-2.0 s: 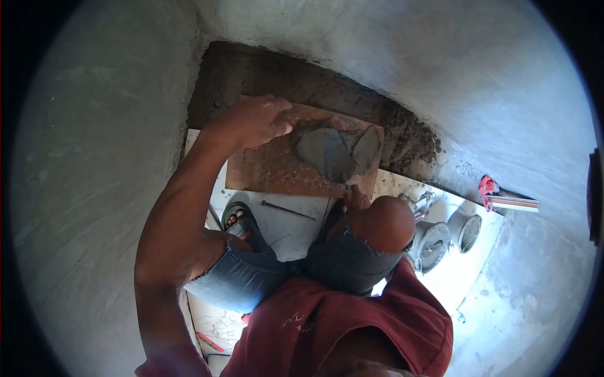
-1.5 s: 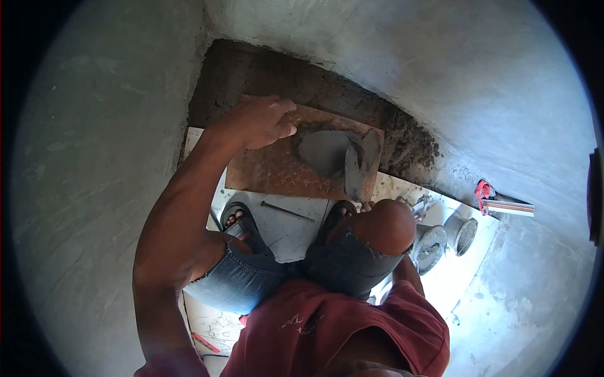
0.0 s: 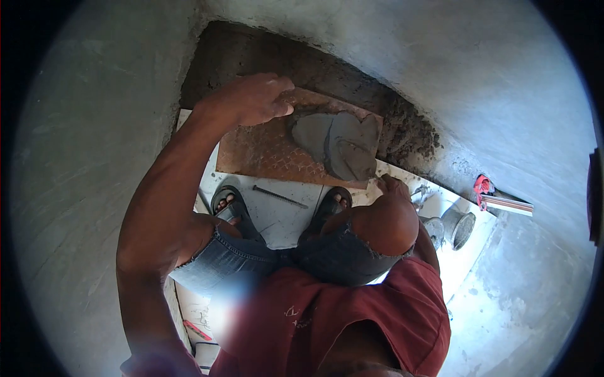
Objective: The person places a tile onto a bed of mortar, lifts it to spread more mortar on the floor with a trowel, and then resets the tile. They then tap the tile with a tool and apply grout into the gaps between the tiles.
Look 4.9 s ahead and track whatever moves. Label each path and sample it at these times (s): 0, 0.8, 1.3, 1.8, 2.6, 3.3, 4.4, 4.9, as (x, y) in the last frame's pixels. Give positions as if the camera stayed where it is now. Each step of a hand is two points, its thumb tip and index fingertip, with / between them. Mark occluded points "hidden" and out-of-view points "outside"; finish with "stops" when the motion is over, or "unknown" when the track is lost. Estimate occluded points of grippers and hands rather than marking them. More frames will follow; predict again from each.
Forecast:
mortar trowel with wooden handle: (363, 167) (367, 161) (357, 165) (340, 150) (358, 153) (352, 142) (287, 132) (264, 150)
left hand: (289, 107)/(287, 83) (293, 109)/(289, 82) (295, 110)/(293, 85) (287, 109)/(284, 84) (272, 108)/(270, 85) (301, 246)/(300, 240) (315, 246)/(312, 240) (309, 249)/(309, 238)
right hand: (379, 179)/(383, 179) (382, 175)/(388, 173) (368, 179)/(376, 177) (345, 159)/(343, 165) (357, 166)/(359, 172) (359, 159)/(367, 156) (290, 145)/(298, 145) (263, 162)/(265, 167)

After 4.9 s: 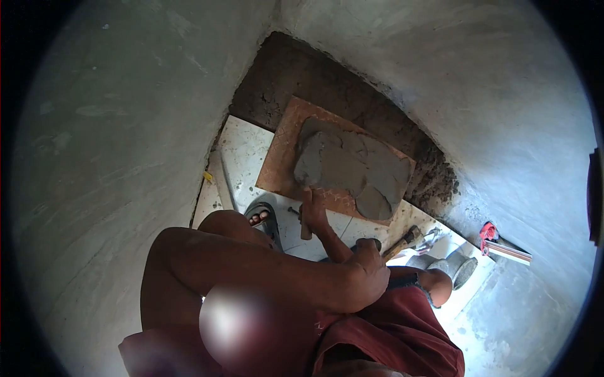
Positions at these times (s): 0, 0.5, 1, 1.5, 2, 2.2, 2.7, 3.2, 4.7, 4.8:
mortar trowel with wooden handle: (309, 176) (350, 174) (336, 168) (319, 163) (324, 152) (320, 145) (330, 165) (315, 160) (309, 177) (319, 169)
left hand: (359, 283)/(358, 273) (358, 284)/(354, 277) (357, 288)/(359, 278) (358, 287)/(355, 278) (362, 283)/(360, 278) (361, 283)/(357, 279) (358, 285)/(357, 276) (358, 288)/(357, 283) (354, 297)/(352, 290) (352, 298)/(350, 291)
right hand: (307, 189)/(305, 192) (346, 188)/(354, 192) (337, 178)/(333, 186) (319, 176)/(325, 178) (333, 165)/(341, 163) (328, 156)/(335, 153) (327, 180)/(333, 184) (330, 167)/(333, 169) (327, 187)/(331, 180) (334, 181)/(339, 173)

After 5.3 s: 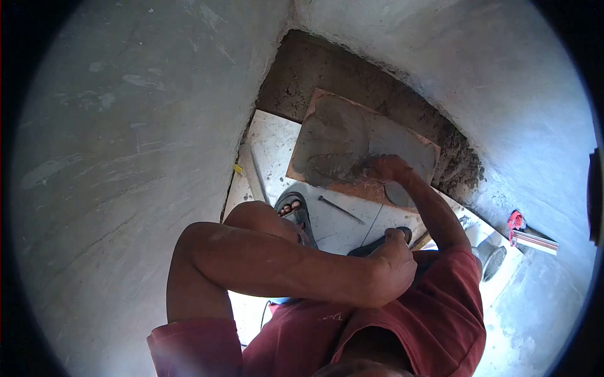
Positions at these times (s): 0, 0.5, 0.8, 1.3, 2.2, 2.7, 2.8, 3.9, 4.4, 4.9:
mortar trowel with wooden handle: (345, 168) (365, 162) (389, 167) (352, 183) (340, 188) (378, 189) (387, 194) (369, 193) (403, 173) (413, 178)
left hand: (384, 275)/(382, 268) (385, 276)/(383, 269) (384, 278)/(382, 269) (382, 290)/(382, 281) (384, 289)/(385, 275) (385, 288)/(384, 278) (386, 287)/(385, 277) (391, 287)/(390, 278) (397, 283)/(394, 276) (397, 280)/(394, 275)
right hand: (368, 172)/(370, 166) (383, 168)/(385, 164) (404, 177)/(407, 172) (360, 210)/(363, 199) (349, 216)/(353, 207) (368, 210)/(373, 210) (371, 208)/(372, 212) (363, 206)/(357, 209) (390, 187)/(395, 186) (397, 181)/(389, 185)

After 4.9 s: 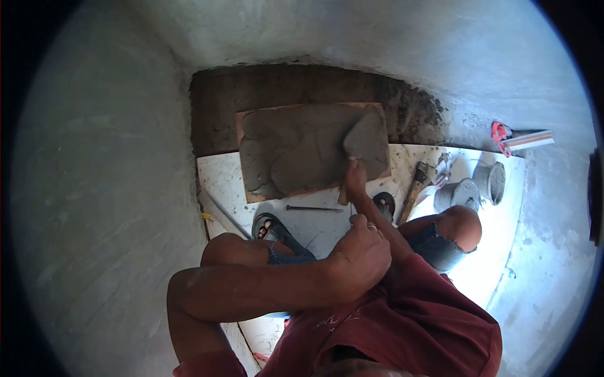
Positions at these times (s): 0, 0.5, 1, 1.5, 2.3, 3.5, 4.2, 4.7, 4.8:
large white marble tile with brown back: (314, 148) (314, 148) (314, 148) (314, 148) (314, 148) (314, 145) (316, 93) (302, 78) (299, 78)
mortar trowel with wooden handle: (357, 147) (270, 163) (296, 169) (378, 126) (473, 209) (465, 209) stops
left hand: (369, 256)/(365, 252) (365, 251)/(360, 244) (366, 257)/(363, 249) (368, 266)/(364, 256) (233, 178)/(229, 179) (229, 178)/(234, 177) (219, 104)/(216, 103) (199, 86)/(195, 88) (192, 86)/(188, 89)
right hand: (349, 156)/(345, 165) (276, 174)/(286, 182) (310, 183)/(312, 175) (408, 134)/(409, 124) (470, 202)/(470, 201) (405, 153)/(401, 147) (409, 98)/(408, 95) (409, 77)/(407, 72) (409, 76)/(405, 73)

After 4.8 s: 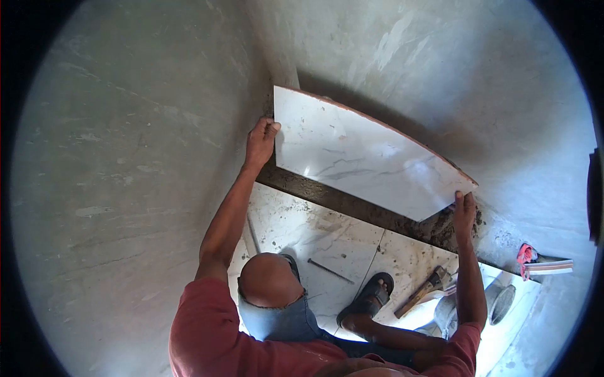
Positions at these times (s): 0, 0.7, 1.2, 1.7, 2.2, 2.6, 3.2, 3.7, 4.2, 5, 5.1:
large white marble tile with brown back: (368, 156) (341, 176) (339, 171) (334, 168) stops
hatchet hammer with wooden handle: (423, 291) (423, 291) (423, 291) (423, 291) (423, 291) (423, 291) (434, 282) (458, 278) (414, 158) (358, 133) (351, 131)
left hand: (278, 124)/(274, 124) (277, 139)/(272, 139) (279, 133)/(270, 131) (276, 181)/(268, 166) (292, 202)/(280, 183) (294, 202)/(283, 183) (293, 198)/(282, 182) (300, 181)/(293, 151) stops
right hand: (459, 190)/(457, 186) (418, 180)/(416, 190) (405, 170)/(408, 178) (397, 175)/(399, 179) (396, 183)/(401, 178) (413, 229)/(412, 221) (427, 281)/(436, 280) (449, 276)/(456, 272) (406, 160)/(409, 150) (354, 139)/(353, 131) (346, 136)/(346, 129)

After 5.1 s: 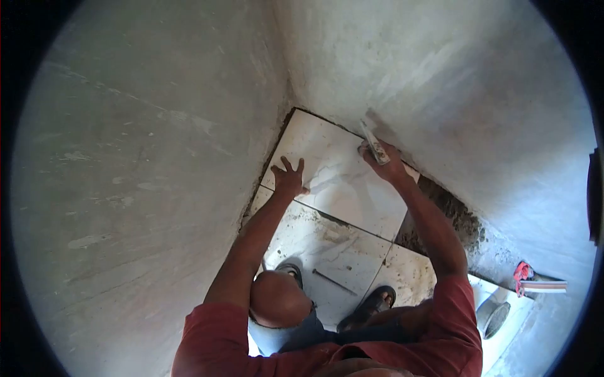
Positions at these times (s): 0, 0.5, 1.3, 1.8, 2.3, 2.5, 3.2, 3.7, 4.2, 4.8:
hatchet hammer with wooden handle: (372, 146) (323, 117) (303, 117) (300, 118) (291, 132) (285, 133) (279, 138) (285, 145) (281, 166) (276, 173)
left hand: (306, 191)/(300, 156) (307, 191)/(301, 156) (306, 190)/(300, 157) (306, 189)/(300, 156) (306, 189)/(299, 157) (296, 192)/(288, 168) (282, 208)/(271, 186) stops
right hand: (366, 150)/(366, 142) (317, 124)/(319, 119) (298, 124)/(301, 114) (300, 119)/(301, 112) (287, 132)/(290, 126) (285, 137)/(289, 127) (282, 134)/(285, 128) (283, 141)/(288, 137) (279, 161)/(281, 158) (272, 167)/(275, 164)

